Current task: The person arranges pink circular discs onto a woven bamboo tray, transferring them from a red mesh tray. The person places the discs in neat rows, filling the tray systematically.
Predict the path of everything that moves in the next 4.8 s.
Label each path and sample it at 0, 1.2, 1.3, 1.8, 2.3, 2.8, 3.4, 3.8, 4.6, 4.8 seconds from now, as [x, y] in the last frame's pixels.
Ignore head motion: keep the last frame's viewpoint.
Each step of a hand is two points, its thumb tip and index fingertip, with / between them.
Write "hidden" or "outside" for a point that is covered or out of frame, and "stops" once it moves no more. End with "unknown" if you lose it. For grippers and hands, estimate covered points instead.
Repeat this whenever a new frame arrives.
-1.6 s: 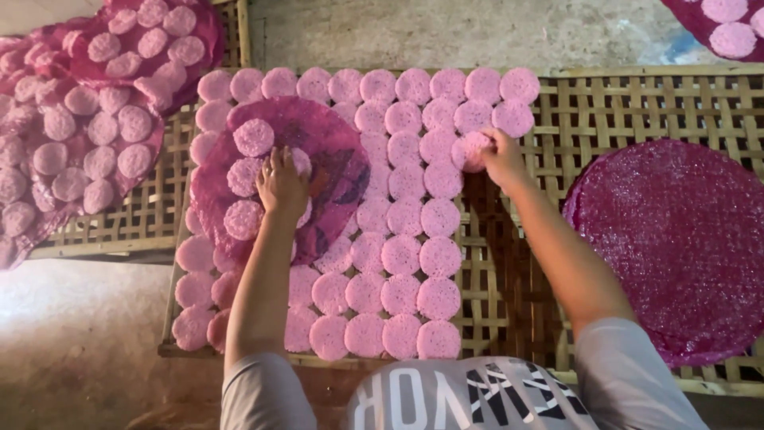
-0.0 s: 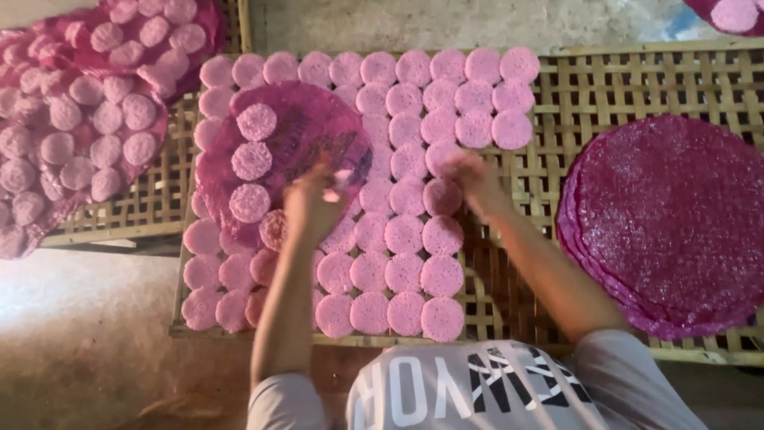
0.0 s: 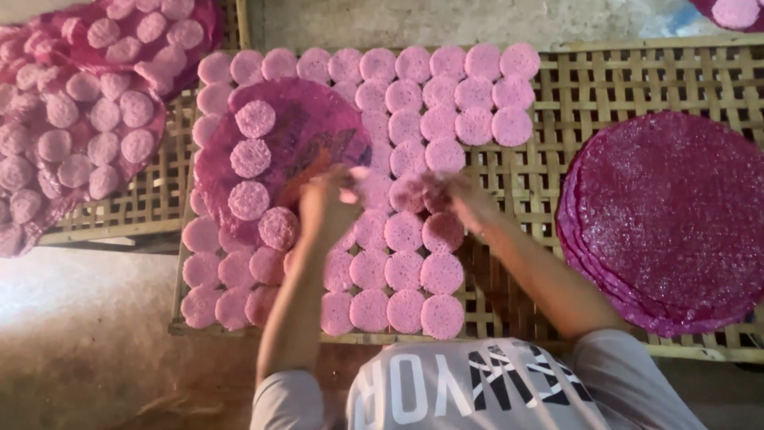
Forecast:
pink disc: [418, 191] [484, 149] stops
pink disc: [278, 227] [431, 204] [482, 172] [511, 146] [521, 153] stops
pink disc: [248, 199] [248, 199] [248, 199] [259, 183] [447, 204] [481, 179] [480, 185] stops
pink disc: [251, 158] [251, 158] [251, 158] [251, 158] [251, 158] [272, 148] [488, 186] [537, 182] [507, 194] [507, 194]
pink disc: [254, 118] [254, 118] [254, 118] [254, 118] [254, 118] [254, 118] [254, 118] [254, 118] [350, 176] [354, 155]
round magenta mesh sheet with orange print: [283, 161] [283, 161] [283, 161] [283, 161] [283, 161] [283, 161] [283, 161] [335, 151] [322, 248] [319, 251]
left hand: [359, 195]/[353, 181] [372, 222]/[362, 196] [318, 189]/[302, 170] [262, 185]/[237, 173] [384, 206]/[374, 187] [266, 151]/[242, 142] [413, 206]/[398, 175] [383, 185]/[375, 166] [398, 261]/[396, 240] [388, 256]/[382, 237]
right hand: [449, 164]/[435, 167] [442, 191]/[433, 193] [481, 170]/[483, 161] [511, 141]/[526, 122] [457, 194]/[449, 181] [484, 179]/[490, 151] [493, 191]/[493, 175] [539, 181]/[549, 164] [372, 187]/[364, 171] [379, 147]/[376, 150]

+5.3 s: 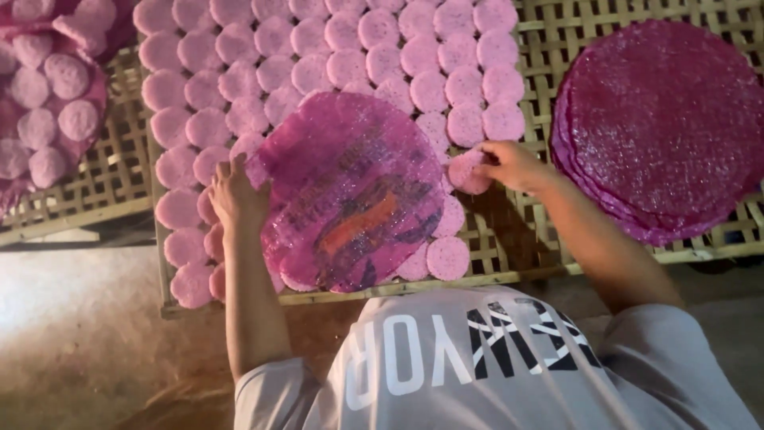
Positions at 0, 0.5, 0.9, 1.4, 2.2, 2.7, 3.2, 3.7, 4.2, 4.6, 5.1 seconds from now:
round magenta mesh sheet with orange print: [349, 191] [387, 206] [542, 151] [610, 137] hidden hidden hidden hidden hidden hidden hidden
round magenta mesh sheet: [42, 110] [42, 110] [42, 110] [42, 110] [42, 110] [42, 110] [119, 118] [118, 119] outside [105, 15] [161, 27]
pink disc: hidden hidden hidden hidden hidden hidden [87, 135] [86, 106] outside [47, 6] [106, 6]
pink disc: hidden hidden hidden hidden hidden hidden [72, 96] [115, 76] [11, 127] outside outside
pink disc: hidden hidden hidden hidden hidden hidden [87, 66] [146, 68] [41, 117] outside outside
pink disc: hidden hidden hidden hidden hidden hidden [176, 52] [211, 94] [116, 136] outside outside
pink disc: hidden hidden hidden hidden hidden hidden [176, 87] [183, 106] [82, 147] outside [200, 7]
pink disc: hidden hidden hidden hidden hidden hidden [124, 160] [103, 146] outside [66, 50] [123, 49]
pink disc: hidden hidden hidden hidden hidden hidden [145, 132] [170, 141] [57, 174] [141, 41] [192, 45]
pink disc: hidden hidden hidden hidden hidden hidden [163, 167] [137, 169] [3, 203] [105, 74] [160, 76]
pink disc: hidden hidden hidden hidden hidden hidden hidden [192, 174] [76, 207] [176, 82] [219, 89]
pink disc: hidden hidden hidden hidden hidden hidden [232, 118] [237, 135] [141, 192] [236, 132] [236, 132]
left hand: [267, 182]/[242, 153] [340, 192]/[338, 178] [427, 248]/[421, 215] [414, 256]/[406, 233] [164, 386]/[142, 380] [115, 346]/[99, 332] [107, 178]/[95, 168] [103, 123]/[100, 120] outside [45, 34]/[44, 24] [119, 44]/[105, 35]
right hand: [477, 165]/[476, 151] [446, 169]/[443, 153] [606, 133]/[610, 97] [684, 137]/[746, 111] [239, 279]/[219, 265] [212, 110]/[208, 102] [227, 71]/[232, 64] [211, 87]/[216, 83] [105, 117]/[120, 118] outside outside

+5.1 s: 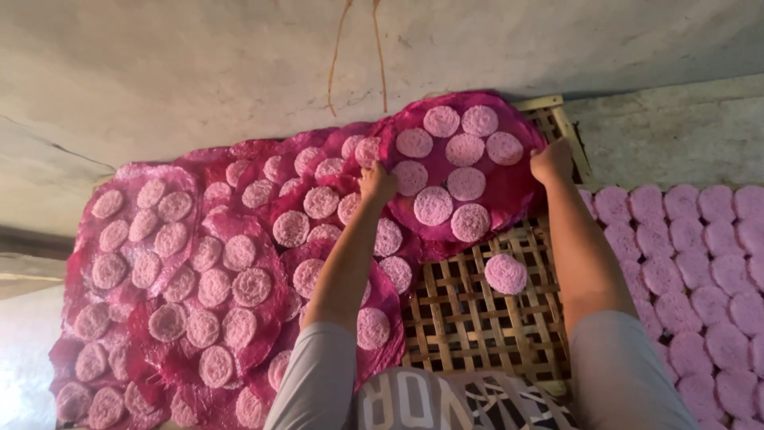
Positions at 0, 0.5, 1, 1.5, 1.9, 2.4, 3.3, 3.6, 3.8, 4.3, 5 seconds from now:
round magenta mesh sheet: [460, 167] [458, 168] [479, 191] [485, 198] [482, 201] [481, 196] outside outside outside outside outside
pink disc: [413, 143] [417, 145] [445, 161] [444, 165] [438, 169] [446, 152] outside outside outside outside outside
pink disc: [442, 121] [441, 124] [476, 147] [477, 147] [470, 150] [469, 135] [638, 415] outside outside outside outside
pink disc: [480, 121] [479, 123] [511, 151] [514, 154] [507, 155] [507, 137] outside outside outside outside outside
pink disc: [504, 148] [502, 141] [529, 162] [533, 175] [529, 181] [527, 155] outside outside outside outside outside
pink disc: [464, 149] [464, 152] [488, 179] [494, 183] [487, 184] [485, 181] outside outside outside outside outside
pink disc: [409, 178] [411, 177] [427, 187] [430, 200] [423, 203] [428, 185] outside outside [747, 393] [635, 317] outside
pink disc: [466, 183] [465, 184] [482, 210] [487, 218] [481, 221] [478, 219] outside outside outside outside outside
pink disc: [433, 205] [433, 206] [442, 224] [447, 234] [441, 237] [436, 232] outside outside [711, 428] [596, 342] [596, 342]
pink disc: [470, 222] [470, 223] [478, 250] [480, 261] [474, 265] [471, 278] outside outside outside outside outside
left hand: [392, 170]/[378, 161] [399, 156]/[390, 158] [406, 160]/[400, 154] [419, 176]/[399, 161] [417, 168]/[407, 162] [419, 140]/[417, 127] [530, 330]/[540, 311] [650, 337]/[654, 312] [658, 289]/[655, 269] [601, 283]/[599, 261] outside/[755, 274]
right hand: [527, 151]/[552, 143] [528, 138]/[534, 134] [558, 160]/[559, 152] [560, 177]/[562, 174] [558, 185]/[560, 179] [560, 160]/[557, 144] outside/[761, 429] outside outside outside outside/[736, 292]

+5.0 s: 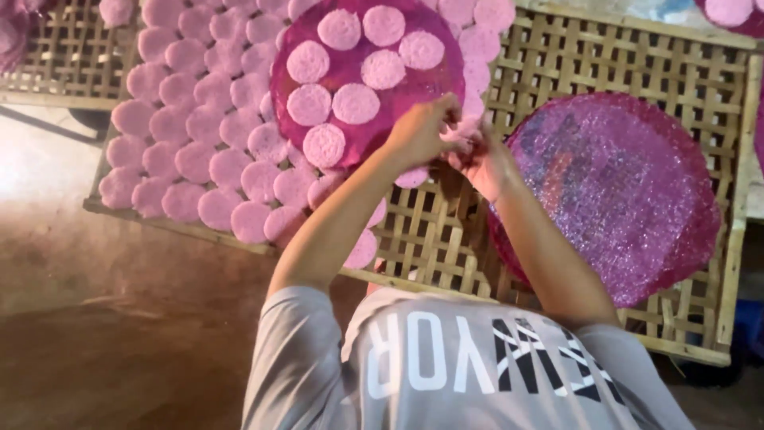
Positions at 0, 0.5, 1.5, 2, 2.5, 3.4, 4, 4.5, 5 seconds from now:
pink disc: [421, 50] [421, 50] hidden hidden hidden hidden hidden hidden [488, 22]
pink disc: [383, 69] [383, 69] [383, 69] [383, 69] [383, 69] [383, 69] [383, 69] [383, 69] [414, 22]
pink disc: [463, 131] [462, 174] [473, 157] stops
pink disc: [356, 103] [356, 103] [350, 84] [436, 159] [421, 215] [416, 203] [417, 204] [420, 214] [420, 214]
pink disc: [309, 104] [324, 97] [430, 190] [428, 181] stops
pink disc: [323, 145] [323, 145] [323, 145] [323, 145] [363, 116] [402, 239] [413, 238] [413, 251] [413, 251]
left hand: [454, 131]/[449, 109] [366, 108]/[354, 86] [347, 97]/[326, 69] [427, 181]/[426, 146] [357, 112]/[348, 84] [376, 209]/[367, 189] [405, 237]/[401, 225] [386, 140]/[380, 123] [403, 56]/[407, 38]
right hand: [477, 131]/[457, 136] [468, 170]/[471, 153] [438, 190]/[443, 173] [456, 160]/[440, 158] [430, 220]/[434, 201] [418, 242]/[409, 222] [426, 204]/[435, 193] [448, 110]/[455, 92] [500, 20]/[503, 18]

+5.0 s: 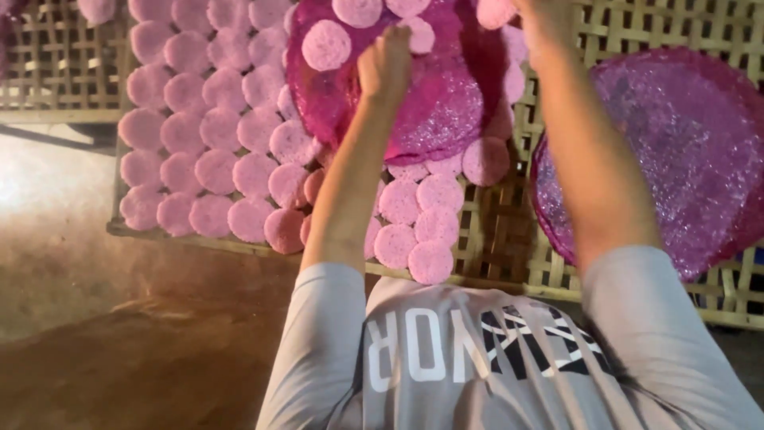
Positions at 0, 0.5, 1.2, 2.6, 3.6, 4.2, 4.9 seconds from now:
pink disc: [326, 45] [326, 45] hidden [488, 292] [473, 332] stops
pink disc: [357, 7] [357, 7] [357, 7] [357, 7] [357, 7] [358, 59] [462, 31]
pink disc: [407, 4] [407, 4] [407, 4] [407, 4] [407, 4] [438, 15] [578, 7]
pink disc: [495, 10] [485, 220] [491, 266] stops
pink disc: [415, 36] [453, 126] [481, 251] [505, 308] stops
left hand: [401, 51]/[404, 30] [434, 128]/[433, 129] [396, 117]/[391, 97] [457, 244]/[448, 226] [379, 129]/[372, 115] [349, 63]/[332, 56] [445, 32]/[432, 18]
right hand: [508, 1]/outside [488, 205]/[489, 192] [492, 241]/[486, 227] [493, 272]/[485, 258] [488, 117]/[490, 99] [438, 26]/[440, 25] [559, 9]/outside

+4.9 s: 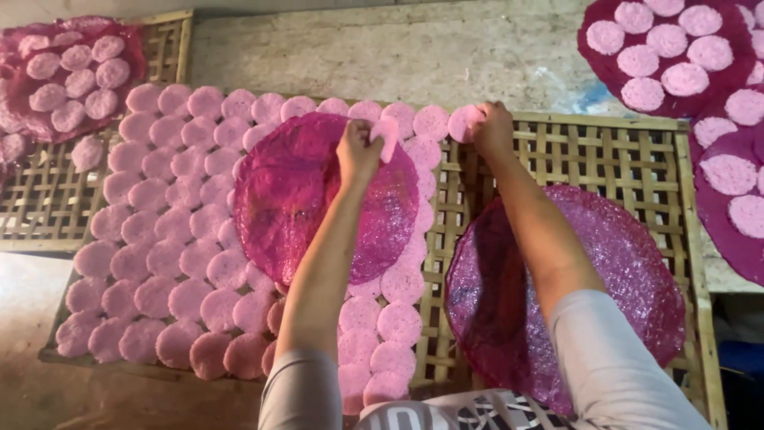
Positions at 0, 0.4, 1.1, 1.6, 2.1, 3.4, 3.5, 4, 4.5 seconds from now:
stack of round magenta mesh sheets: [566, 301] [566, 301] [566, 301] [566, 301] [560, 325] [554, 326] stops
round magenta mesh sheet: [326, 198] [326, 198] [353, 199] [542, 276] [551, 309] [550, 322] stops
pink disc: [383, 137] [480, 141] [509, 129] [502, 136] stops
pink disc: hidden hidden hidden [364, 177] [364, 177] [521, 134] stops
pink disc: hidden hidden hidden [337, 152] [337, 152] [340, 163] [356, 158] [551, 146] [556, 144]
pink disc: hidden hidden hidden [303, 159] [303, 159] [303, 159] [303, 159] [298, 162] [334, 147]
left hand: [379, 137]/[369, 126] [451, 174]/[437, 149] [428, 189]/[426, 181] [470, 236]/[458, 201] [478, 281]/[463, 246] [338, 161]/[331, 146] [356, 156]/[349, 140] [326, 153]/[303, 140] [341, 144]/[334, 125]
right hand: [474, 120]/[479, 107] [487, 137]/[485, 132] [486, 132]/[484, 132] [613, 265]/[614, 250] [593, 236]/[622, 211] [527, 133]/[537, 121] [517, 134]/[526, 126] [551, 145]/[553, 130] [539, 143]/[552, 124]

